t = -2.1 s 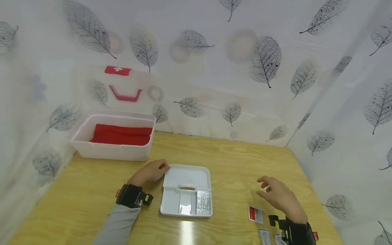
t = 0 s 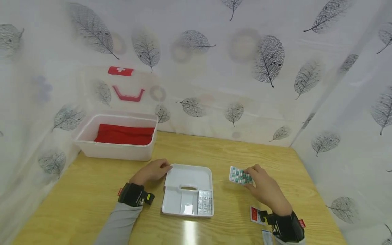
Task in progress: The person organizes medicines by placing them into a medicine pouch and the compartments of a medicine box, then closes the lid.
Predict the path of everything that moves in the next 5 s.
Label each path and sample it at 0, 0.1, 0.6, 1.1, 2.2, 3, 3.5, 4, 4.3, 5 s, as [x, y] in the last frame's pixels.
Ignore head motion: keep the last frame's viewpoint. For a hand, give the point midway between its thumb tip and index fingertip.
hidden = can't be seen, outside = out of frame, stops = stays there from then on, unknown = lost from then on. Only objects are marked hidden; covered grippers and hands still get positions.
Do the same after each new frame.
green capsule blister pack: [241, 176] [234, 176] [204, 176] [190, 176] stops
red and white sachet: [257, 215] [257, 215] [257, 215] [257, 215] hidden [257, 215] [253, 212] [240, 200] [231, 196] [195, 197]
right hand: [244, 181] [236, 179] [207, 178] [195, 178] [215, 188] [255, 212] [254, 206] [245, 198] [234, 195] [195, 202]

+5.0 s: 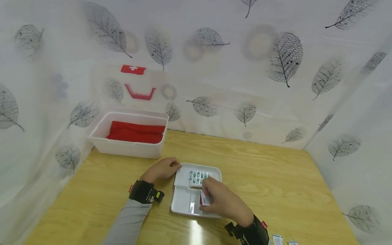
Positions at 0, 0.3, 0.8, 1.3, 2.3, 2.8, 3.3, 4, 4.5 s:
red and white sachet: [205, 198] [192, 197] [184, 199] [180, 200] [180, 204] [183, 202] stops
white and blue adhesive bandage: [278, 240] [278, 240] [278, 240] [278, 240] [278, 240] [278, 240] [278, 240] [276, 239] [255, 223]
right hand: [204, 203] [191, 201] [182, 204] [180, 205] [178, 203] [219, 209] unknown

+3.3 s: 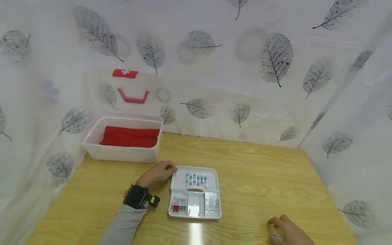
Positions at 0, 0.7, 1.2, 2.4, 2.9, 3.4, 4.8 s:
white and blue adhesive bandage: [276, 238] [273, 239] [251, 223] [200, 200] [194, 198] [194, 204] [193, 203]

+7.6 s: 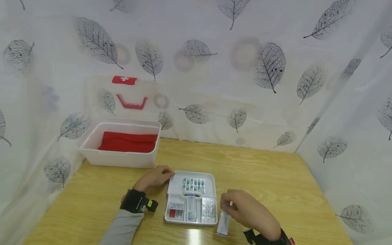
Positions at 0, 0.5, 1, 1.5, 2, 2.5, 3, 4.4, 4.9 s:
green capsule blister pack: [194, 184] [194, 184] [194, 184] [194, 184] [194, 184] [194, 184] [194, 184] [128, 139] [100, 128]
red and white sachet: [176, 211] [176, 211] [176, 211] [176, 211] [176, 211] [176, 211] [176, 211] [133, 169] [121, 143]
white and blue adhesive bandage: [224, 220] [206, 207] [194, 207] [190, 207] [190, 208] [191, 208] [191, 208] [143, 153] [124, 131]
white compartment tray: [191, 197] [191, 197] [191, 197] [191, 197] [191, 197] [191, 197] [192, 196] [139, 151] [116, 132]
left hand: [173, 177] [173, 176] [173, 175] [173, 176] [173, 175] [173, 174] [187, 192] [127, 148] [106, 130]
right hand: [222, 210] [205, 196] [193, 197] [190, 196] [192, 193] [193, 193] [203, 183] [177, 164] [146, 156]

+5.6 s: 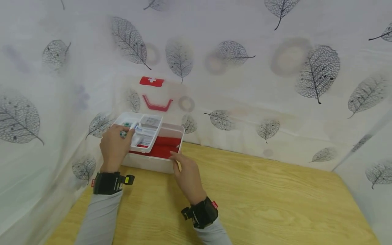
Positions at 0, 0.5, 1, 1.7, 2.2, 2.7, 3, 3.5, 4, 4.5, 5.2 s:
green capsule blister pack: [126, 129] [126, 128] [125, 131] [122, 135] [127, 138] [148, 146] [163, 154] [181, 169] [192, 180] [200, 197] [219, 217]
red and white sachet: [145, 142] [143, 144] [143, 147] [143, 147] [149, 151] [172, 162] [186, 171] [208, 190] [218, 202] [228, 220] [241, 230]
white and blue adhesive bandage: [146, 131] [146, 133] [145, 136] [144, 137] [151, 140] [173, 149] [187, 158] [207, 174] [218, 184] [227, 198] [237, 206]
white compartment tray: [138, 131] [137, 133] [137, 136] [134, 137] [139, 140] [160, 149] [176, 157] [196, 173] [206, 184] [214, 200] [231, 216]
first aid box with clear lid: [148, 148] [148, 148] [148, 148] [145, 147] [151, 151] [173, 161] [188, 170] [210, 185] [219, 194] [227, 206] [227, 202]
left hand: [130, 129] [129, 131] [130, 135] [111, 130] [113, 137] [135, 147] [149, 154] [165, 171] [176, 181] [180, 191] [193, 153]
right hand: [170, 160] [170, 161] [170, 160] [170, 160] [176, 163] [200, 176] [216, 188] [240, 209] [254, 223] [262, 235] [268, 174]

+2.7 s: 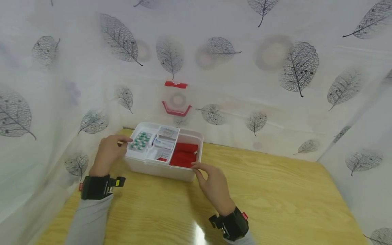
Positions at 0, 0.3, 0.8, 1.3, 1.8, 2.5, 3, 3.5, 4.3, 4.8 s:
green capsule blister pack: [140, 141] [155, 147] [172, 160] [181, 168] [187, 181] [202, 193] stops
red and white sachet: [164, 155] [177, 163] [197, 179] [207, 189] [215, 203] [225, 210] stops
white and blue adhesive bandage: [165, 144] [178, 151] [197, 165] [207, 174] [214, 185] [222, 190] stops
white compartment tray: [153, 143] [167, 150] [186, 163] [195, 173] [201, 185] [214, 195] stops
first aid box with clear lid: [164, 153] [179, 161] [201, 174] [208, 183] [215, 195] [217, 192] [220, 193] [221, 193] [224, 201] [234, 208]
left hand: [127, 142] [141, 149] [157, 165] [168, 174] [171, 183] [185, 147] [187, 149] [185, 144] [183, 142] [179, 155]
right hand: [191, 169] [206, 179] [229, 197] [242, 209] [249, 221] [255, 165] [255, 166] [254, 165] [264, 161] unknown

